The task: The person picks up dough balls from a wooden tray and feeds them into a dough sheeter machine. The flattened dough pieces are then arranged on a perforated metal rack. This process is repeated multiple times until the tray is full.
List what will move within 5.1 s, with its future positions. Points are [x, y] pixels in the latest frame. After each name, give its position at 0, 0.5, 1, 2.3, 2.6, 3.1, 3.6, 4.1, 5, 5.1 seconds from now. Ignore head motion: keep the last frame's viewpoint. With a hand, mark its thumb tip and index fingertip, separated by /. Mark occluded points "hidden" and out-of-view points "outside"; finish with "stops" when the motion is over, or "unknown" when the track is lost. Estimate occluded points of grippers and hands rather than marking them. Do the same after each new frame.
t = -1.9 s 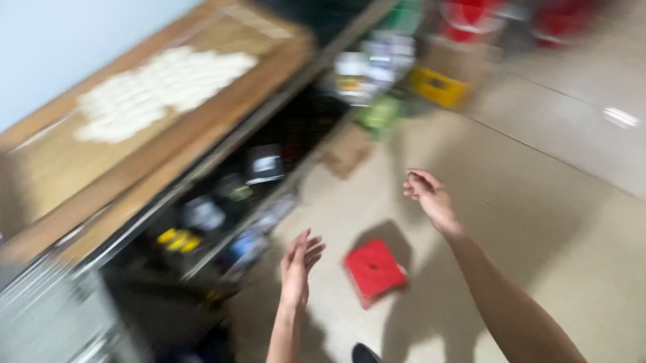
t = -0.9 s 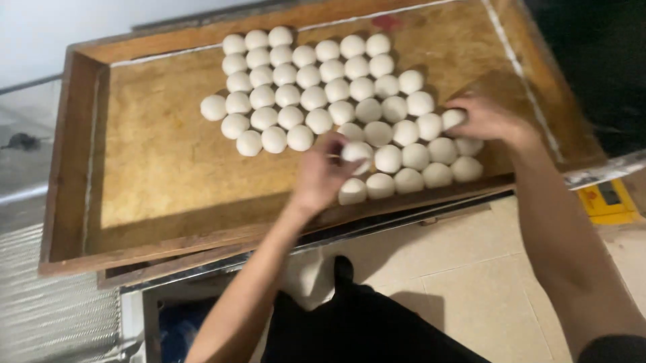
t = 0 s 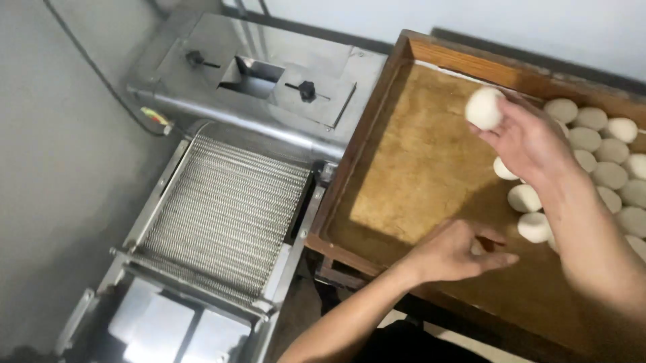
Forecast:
round dough ball: [485, 108] hidden hidden [234, 70] hidden hidden hidden hidden hidden hidden
round dough ball: [477, 247] [607, 316] [440, 282] [272, 126] [239, 93] hidden hidden hidden hidden hidden
round dough ball: [560, 110] hidden hidden hidden hidden hidden [562, 103] [537, 102] [236, 140] [226, 135]
round dough ball: [621, 130] [621, 130] [621, 130] [621, 130] [621, 130] [621, 130] [621, 130] [609, 130] [253, 122] [244, 119]
round dough ball: [591, 119] [591, 119] [591, 119] [591, 119] [591, 119] [591, 119] [591, 119] [591, 119] [263, 79] [257, 84]
left hand: [519, 260]/[511, 247] [618, 329]/[604, 299] [413, 269]/[414, 249] [241, 113]/[269, 102] [225, 106]/[255, 91] [267, 100]/[285, 94] [560, 115]/[531, 110] [516, 83]/[508, 93] [246, 117]/[262, 117] [230, 114]/[253, 114]
right hand: [504, 104]/[496, 93] outside [561, 180]/[562, 187] [237, 83]/[239, 69] [241, 94]/[237, 76] [304, 55]/[303, 48] [642, 178]/outside [597, 129]/[611, 123] [255, 85]/[250, 68] [246, 81]/[244, 67]

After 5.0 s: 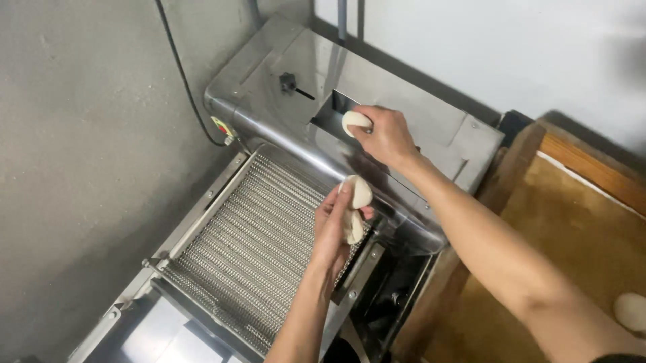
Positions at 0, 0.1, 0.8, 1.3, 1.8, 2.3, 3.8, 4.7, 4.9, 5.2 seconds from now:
round dough ball: [352, 227] [342, 215] [349, 164] hidden hidden hidden hidden hidden hidden hidden
round dough ball: [358, 192] [347, 183] hidden hidden hidden hidden hidden hidden hidden hidden
left hand: [352, 185]/[362, 182] [331, 172]/[351, 174] [309, 152]/[346, 144] [285, 225]/[323, 207] outside outside outside outside outside outside
right hand: [352, 135]/[352, 114] [340, 124]/[341, 107] [348, 136]/[341, 125] [392, 122]/[391, 111] outside outside outside outside outside outside

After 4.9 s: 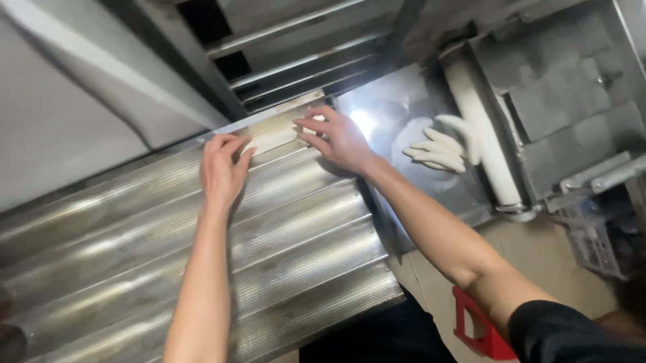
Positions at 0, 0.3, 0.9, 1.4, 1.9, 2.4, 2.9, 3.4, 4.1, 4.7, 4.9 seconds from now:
elongated dough roll: hidden [432, 161] [388, 173] [286, 181] [290, 172] stops
elongated dough roll: hidden hidden hidden hidden [442, 169] [300, 218] [310, 213] stops
elongated dough roll: hidden hidden hidden hidden hidden [443, 156] [453, 138] [378, 254] [325, 254] stops
elongated dough roll: hidden hidden hidden hidden hidden [440, 148] [440, 148] [440, 148] [440, 142] [373, 267] [341, 281]
left hand: [252, 148]/[251, 140] [272, 157]/[269, 145] [374, 182]/[349, 162] [271, 184]/[260, 184] [414, 196]/[388, 171] [293, 219]/[286, 214] [350, 205]/[346, 200] [372, 247]/[362, 234] [331, 246]/[311, 245] [374, 266]/[368, 257] [336, 291]/[326, 286]
right hand: [308, 135]/[302, 124] [448, 151]/[454, 138] [397, 191]/[398, 169] [373, 158]/[368, 149] [443, 179]/[440, 163] [322, 217]/[317, 204] [452, 144]/[463, 135] [385, 235]/[378, 244] [444, 150]/[458, 144] [397, 279]/[381, 267] [370, 289]/[363, 280]

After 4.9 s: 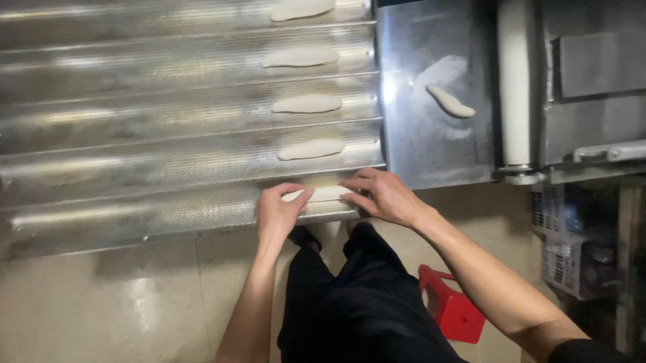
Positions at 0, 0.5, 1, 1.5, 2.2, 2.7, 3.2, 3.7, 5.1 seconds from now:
elongated dough roll: [319, 194] [335, 194] [335, 194] [335, 194] hidden hidden hidden hidden hidden
elongated dough roll: [450, 102] [444, 98] [260, 44] [196, 14] hidden hidden hidden hidden hidden
left hand: [313, 192]/[303, 187] [358, 137]/[350, 132] [246, 28]/[245, 30] [164, 8]/[140, 7] outside outside outside outside outside
right hand: [348, 194]/[344, 184] [454, 102]/[456, 101] [271, 40]/[270, 31] [265, 2]/outside outside outside outside outside outside

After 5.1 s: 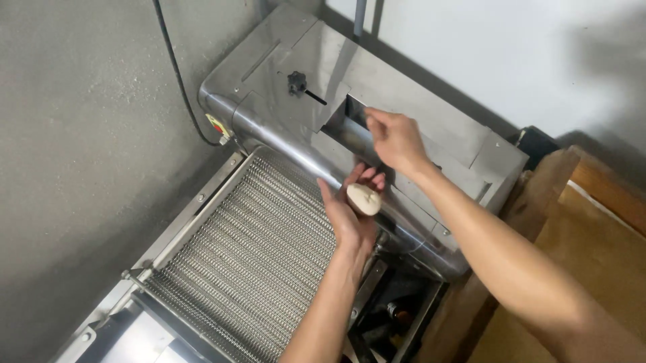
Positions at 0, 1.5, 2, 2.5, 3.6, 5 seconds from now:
round dough ball: hidden outside [617, 313] [373, 273] [360, 128] hidden
round dough ball: hidden outside outside [377, 140] hidden hidden
round dough ball: outside outside outside [374, 225] hidden hidden
left hand: [317, 177]/[363, 162] outside outside [359, 213]/[379, 212] [319, 175]/[347, 160] outside
right hand: [368, 120]/[363, 111] outside outside [371, 152]/[374, 128] [351, 137]/[358, 121] outside

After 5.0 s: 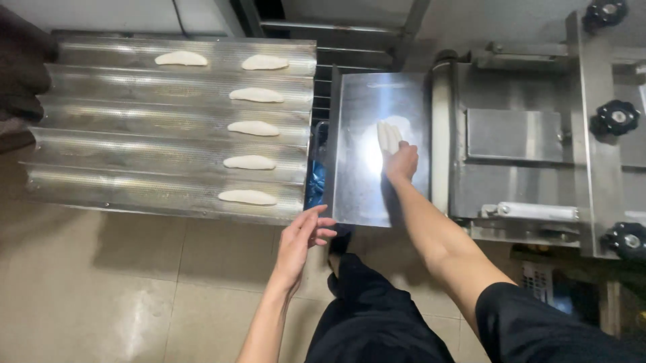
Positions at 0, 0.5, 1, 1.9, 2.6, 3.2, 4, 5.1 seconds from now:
elongated dough roll: [394, 138] [270, 89] [88, 49] [104, 53] stops
elongated dough roll: hidden hidden hidden [389, 132] [181, 80] [188, 81] stops
elongated dough roll: hidden hidden hidden hidden hidden [393, 140] [191, 119] [191, 119]
elongated dough roll: hidden hidden hidden hidden hidden hidden [373, 113] [172, 146]
left hand: [314, 214]/[325, 207] [243, 79]/[253, 88] [86, 43]/[91, 49] [282, 121]/[290, 116] [181, 86]/[178, 85] [292, 110]/[294, 102] [177, 108]/[163, 105] [168, 144]/[167, 145]
right hand: [385, 153]/[398, 145] [275, 99]/[277, 90] [99, 53]/[97, 44] [385, 145]/[402, 132] [214, 85]/[215, 79] [378, 139]/[388, 135] [366, 112]/[371, 112] [194, 147]/[195, 140]

